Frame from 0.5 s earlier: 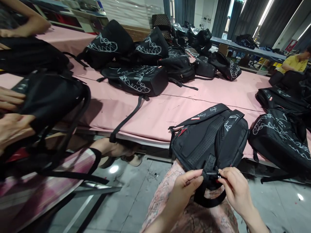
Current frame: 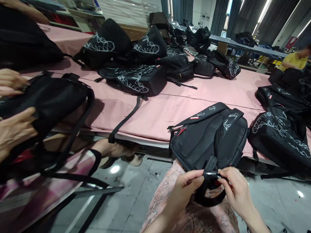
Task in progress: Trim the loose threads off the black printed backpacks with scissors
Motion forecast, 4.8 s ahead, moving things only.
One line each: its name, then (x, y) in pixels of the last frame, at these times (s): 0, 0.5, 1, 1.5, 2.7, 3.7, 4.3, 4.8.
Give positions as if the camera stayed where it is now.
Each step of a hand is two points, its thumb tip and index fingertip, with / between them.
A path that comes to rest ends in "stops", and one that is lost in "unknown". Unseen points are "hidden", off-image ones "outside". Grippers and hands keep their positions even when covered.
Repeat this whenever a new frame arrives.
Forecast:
black backpack with white print: (208, 142) (209, 142) (210, 147) (220, 146) (228, 145) (228, 146) stops
red-handled thread scissors: (218, 178) (226, 188) hidden hidden (219, 171) (219, 166) (212, 161) (199, 163)
left hand: (205, 179)/(209, 175) (196, 168)/(195, 179) (174, 125)/(174, 124) (189, 158)/(187, 150) (203, 176)/(200, 168) (201, 173)/(199, 164) (189, 160)/(189, 155) (189, 160)/(191, 158)
right hand: (222, 178)/(219, 179) (225, 185)/(222, 182) unknown

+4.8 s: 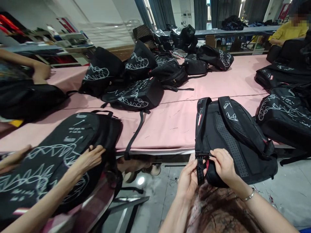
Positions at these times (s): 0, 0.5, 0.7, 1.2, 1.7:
left hand: (198, 161)/(200, 159) (201, 162)/(202, 160) (202, 161)/(203, 160) (202, 161)/(203, 160) (205, 162)/(205, 161)

